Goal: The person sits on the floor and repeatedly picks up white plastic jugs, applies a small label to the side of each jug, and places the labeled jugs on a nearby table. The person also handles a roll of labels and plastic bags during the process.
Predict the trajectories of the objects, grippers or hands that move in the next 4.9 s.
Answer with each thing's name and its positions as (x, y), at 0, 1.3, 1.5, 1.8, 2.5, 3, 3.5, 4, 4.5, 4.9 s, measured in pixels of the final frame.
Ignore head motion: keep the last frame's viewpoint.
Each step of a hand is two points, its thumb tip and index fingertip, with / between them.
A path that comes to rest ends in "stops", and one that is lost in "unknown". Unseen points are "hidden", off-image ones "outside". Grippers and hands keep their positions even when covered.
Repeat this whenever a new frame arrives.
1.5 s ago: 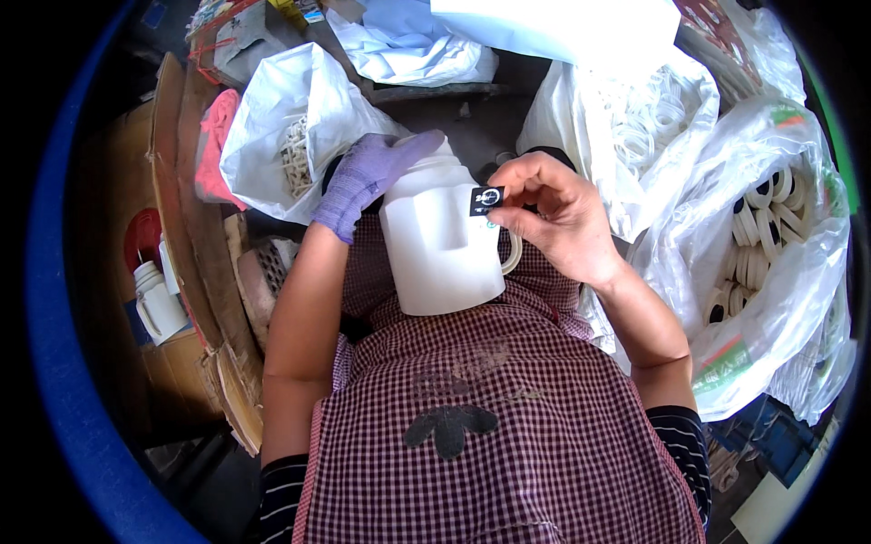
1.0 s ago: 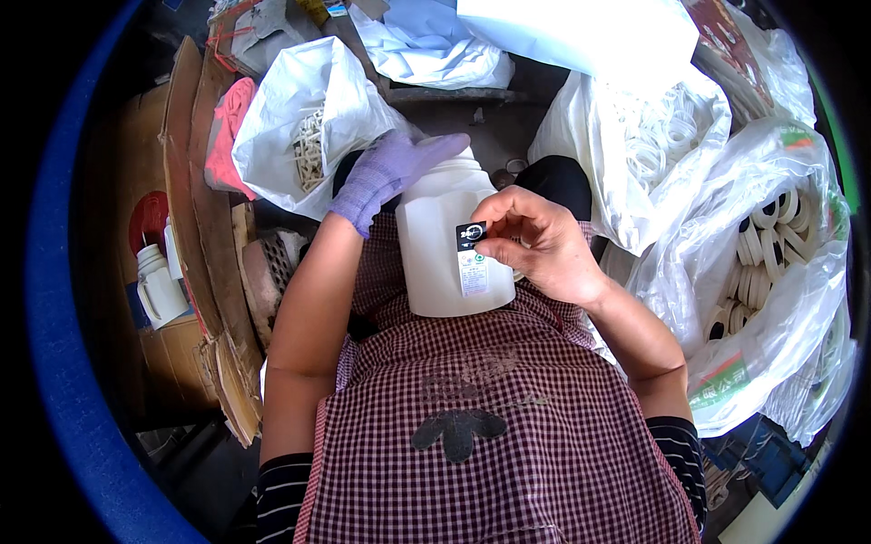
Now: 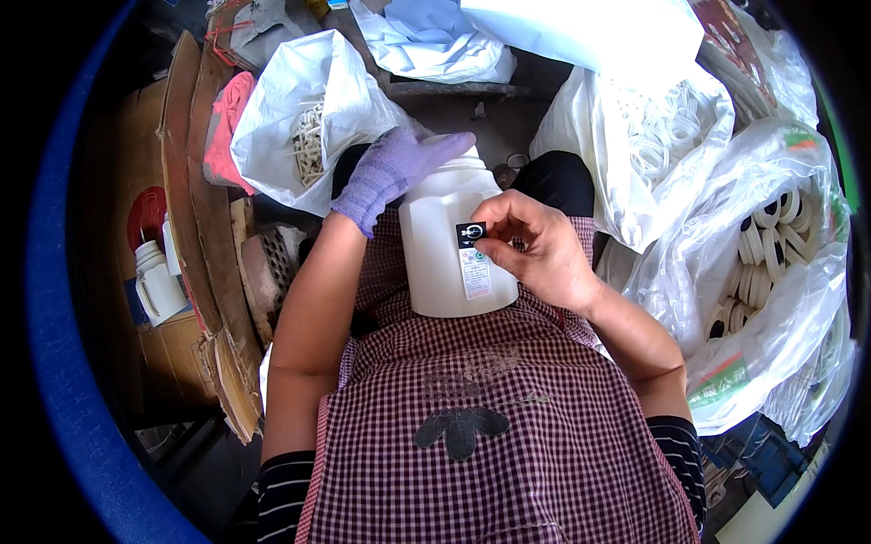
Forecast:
white plastic jug: (456, 242) (455, 248) (459, 249) (450, 248) (458, 173) (460, 174) (480, 214) (409, 147) (421, 172) (437, 144)
small black and white label: (474, 256) (475, 264) (476, 268) (460, 252) (442, 213) (470, 231) (498, 250) (429, 158) (413, 182) (440, 181)
round white jug base: hidden hidden hidden hidden hidden hidden hidden (549, 277) (571, 151) (549, 115)
left hand: (468, 142)/(428, 162) (475, 154)/(435, 163) (474, 156)/(438, 165) (453, 148)/(427, 162) (366, 108)/(367, 108) (438, 188)/(420, 173) (466, 188)/(441, 187) (320, 165)/(344, 166) (355, 196)/(359, 170) (321, 189)/(364, 158)
right hand: (481, 246)/(477, 226) (471, 249)/(484, 209) (469, 236)/(490, 168) (466, 287)/(489, 200) (580, 201)/(575, 180) (732, 195)/(733, 186) unknown

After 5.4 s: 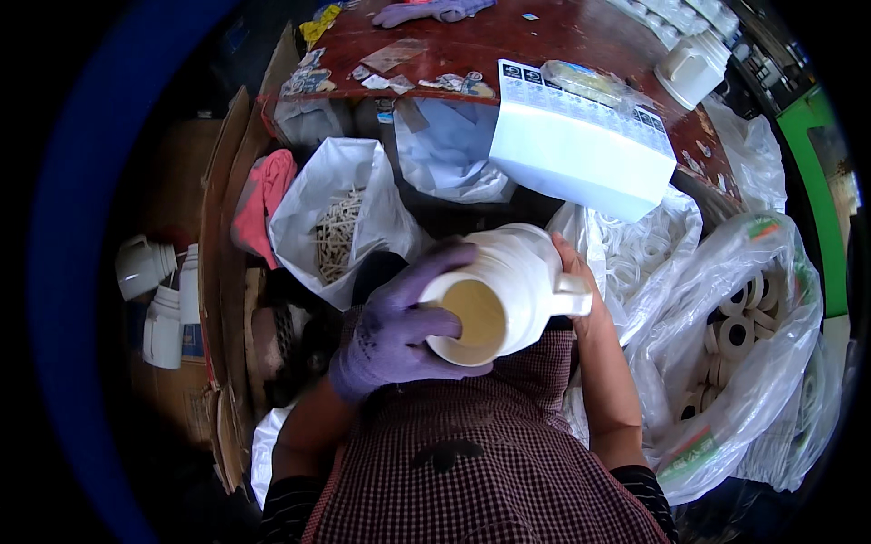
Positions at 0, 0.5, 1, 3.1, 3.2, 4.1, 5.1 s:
white plastic jug: (501, 288) (480, 253) (478, 335) (615, 313) (646, 299) (697, 63) (683, 60)
white plastic jug: (143, 267) (143, 267) (143, 267) (143, 267) (143, 267) (143, 267) (159, 282)
round white jug base: (536, 245) (547, 233) (500, 316) (592, 365) (613, 361) (687, 89) (667, 78)
left hand: (476, 367)/(445, 326) (396, 274)/(407, 257) (432, 374)/(438, 330) (566, 333)/(524, 168) (574, 327)/(534, 164) (426, 302)/(418, 278) (147, 265)/(143, 255)
right hand: (556, 231)/(525, 236) (542, 263)/(530, 261) (504, 274)/(486, 286) (614, 354)/(615, 332) (629, 350)/(632, 331) (679, 86)/(685, 94) (735, 261)/(737, 254)

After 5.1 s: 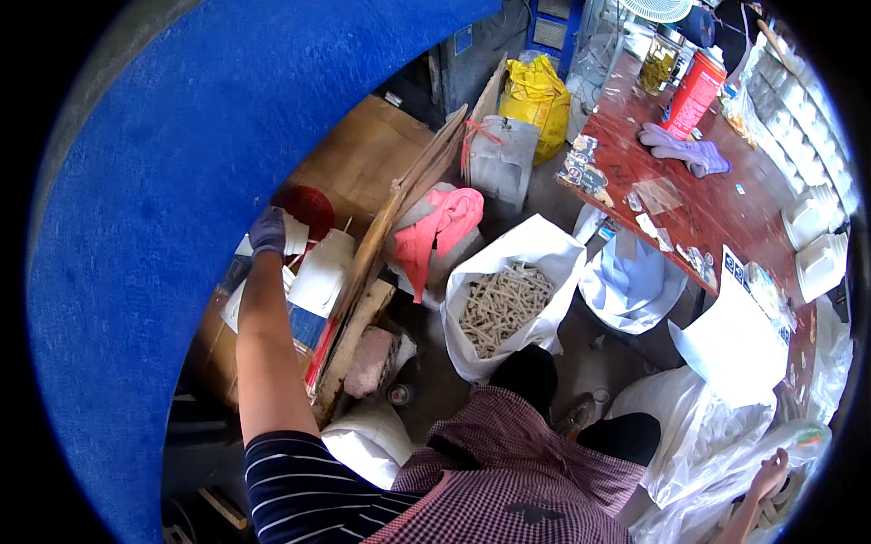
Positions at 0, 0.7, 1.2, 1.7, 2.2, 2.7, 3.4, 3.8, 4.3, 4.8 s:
white plastic jug: (276, 237) (606, 419) (644, 517) outside (666, 490) (609, 482) (641, 448) (641, 451) (657, 469) (640, 457)
white plastic sprue stick: hidden (612, 335) (649, 439) (575, 492) (629, 442) (624, 439) hidden hidden hidden hidden
translucent sealing ring: hidden hidden hidden hidden hidden hidden hidden hidden (644, 428) (676, 452)
left hand: (271, 213)/(271, 200) (506, 378)/(516, 350) (596, 501)/(652, 412) (572, 525)/(617, 396) (605, 473)/(654, 365) (577, 490)/(611, 401) (569, 441)/(577, 376) (579, 450)/(577, 361) (619, 479)/(635, 403) (615, 470)/(630, 401)
right hand: (777, 456)/(781, 450) (656, 448)/(671, 418) (606, 490)/(620, 472) (558, 532)/(581, 509) (646, 459)/(656, 447) (650, 438)/(652, 430) (659, 424)/(659, 412) (694, 437)/(699, 433) (647, 422)/(650, 402) (649, 470)/(670, 452)

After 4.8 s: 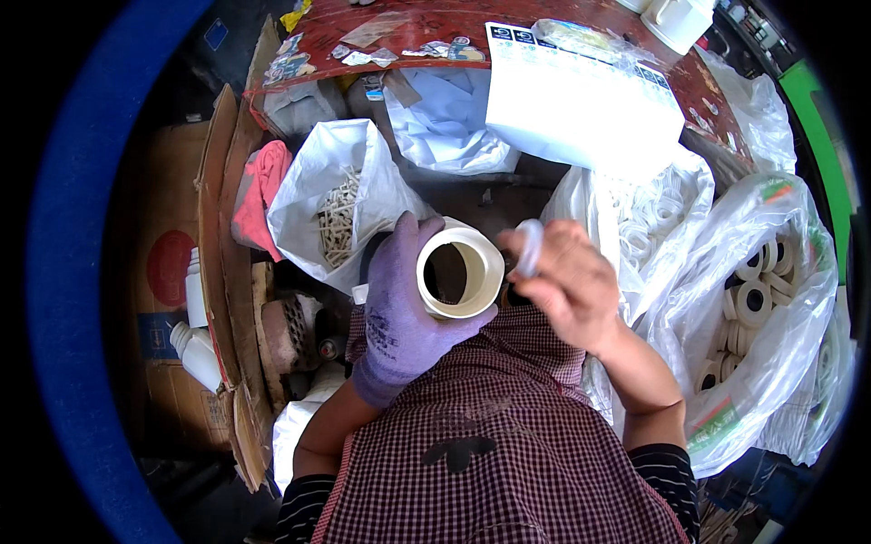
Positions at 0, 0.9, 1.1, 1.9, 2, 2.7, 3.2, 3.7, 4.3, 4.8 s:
white plastic jug: (456, 275) (487, 287) (518, 285) (481, 286) (470, 270) (479, 256) (517, 298) (474, 255) (459, 273) (482, 266)
translucent sealing ring: (528, 249) (485, 296) (502, 282) hidden hidden hidden hidden hidden hidden hidden
round white jug base: hidden hidden hidden (725, 307) (733, 314) (551, 220) (541, 232) (551, 277) (468, 348) (533, 319)
left hand: (490, 307)/(437, 222) (505, 325)/(500, 254) (514, 317)/(499, 236) (410, 258)/(418, 251) (405, 252)/(426, 242) (458, 324)/(428, 273) (462, 395)/(509, 384) (382, 251)/(369, 195) (447, 184)/(448, 175) (399, 201)/(407, 187)
right hand: (511, 288)/(507, 251) (503, 326)/(508, 332) (520, 329)/(519, 318) (721, 306)/(731, 303) (735, 293)/(740, 292) (558, 274)/(559, 219) (541, 208)/(521, 237) (555, 239)/(529, 230) (528, 261)/(520, 241) (546, 254)/(539, 239)

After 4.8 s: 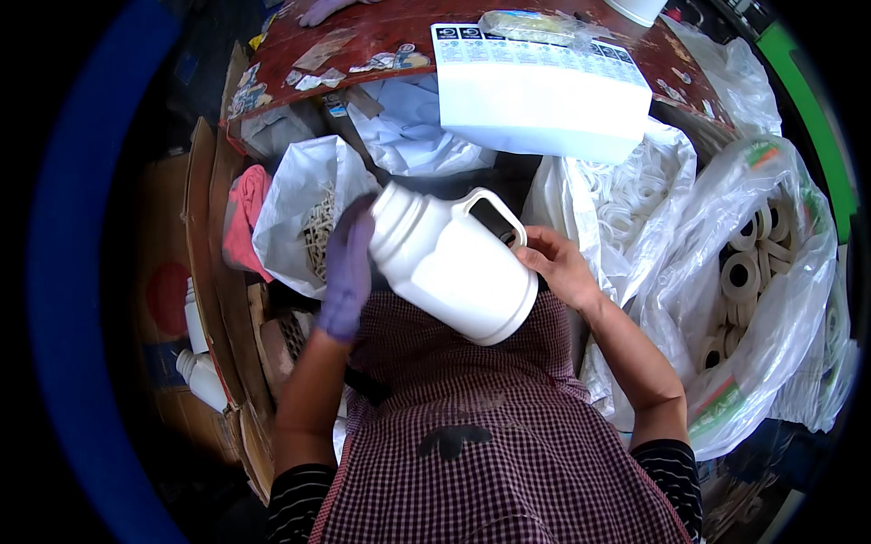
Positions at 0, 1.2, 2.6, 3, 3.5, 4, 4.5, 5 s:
white plastic jug: (456, 268) (471, 300) (470, 280) (470, 280) (470, 280) (470, 280) (463, 285) (458, 285)
round white jug base: (512, 316) (456, 248) (469, 230) (469, 230) (469, 230) (469, 230) (461, 233) (455, 228)
sheet of labels: (540, 92) (540, 92) (437, 33) (476, 41) (472, 60) (490, 57) (494, 85) (494, 85)
small plastic-wrapped packet: (531, 27) (531, 27) (610, 34) (593, 13) (470, 5) (495, 10) stops
left hand: (368, 214)/(376, 198) (457, 353)/(454, 336) (517, 16)/(543, 4) (499, 85)/(491, 44) (522, 108)/(528, 65) (530, 108)/(524, 71) (420, 288)/(404, 259) (415, 300)/(394, 265)
right hand: (521, 248)/(515, 233) (457, 234)/(467, 242) (605, 44)/(627, 40) (587, 28)/(606, 18) (463, 23)/outside (415, 53)/(408, 40) (414, 80)/(409, 76) (511, 244)/(516, 241)

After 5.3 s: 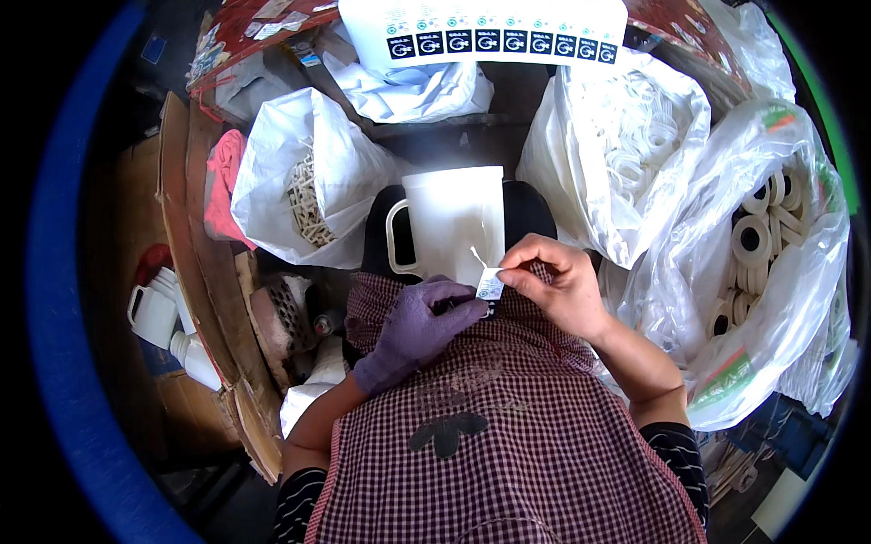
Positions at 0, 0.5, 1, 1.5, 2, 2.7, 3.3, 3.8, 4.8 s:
white plastic jug: (456, 228) (453, 238) (450, 236) (452, 239) (452, 241) (457, 241) (592, 141) outside outside
round white jug base: (453, 174) (451, 175) (449, 173) (446, 178) (446, 180) (454, 180) (626, 43) (688, 6) hidden
small black and white label: (489, 284) (470, 243) (469, 240) (470, 243) (471, 249) (472, 249) (642, 207) hidden hidden
left hand: (484, 312)/(478, 290) (462, 259)/(468, 274) (462, 258)/(467, 269) (464, 262)/(468, 270) (464, 265)/(467, 276) (407, 215)/(395, 196) (369, 225)/(372, 213) (356, 227)/(360, 215) (201, 249)/(193, 244)
right hand: (504, 281)/(504, 273) (473, 214)/(477, 210) (471, 212)/(477, 207) (464, 212)/(497, 195) (459, 231)/(497, 195) (475, 288)/(498, 236) (690, 113)/(676, 103) outside/(723, 9) (714, 9)/(718, 12)

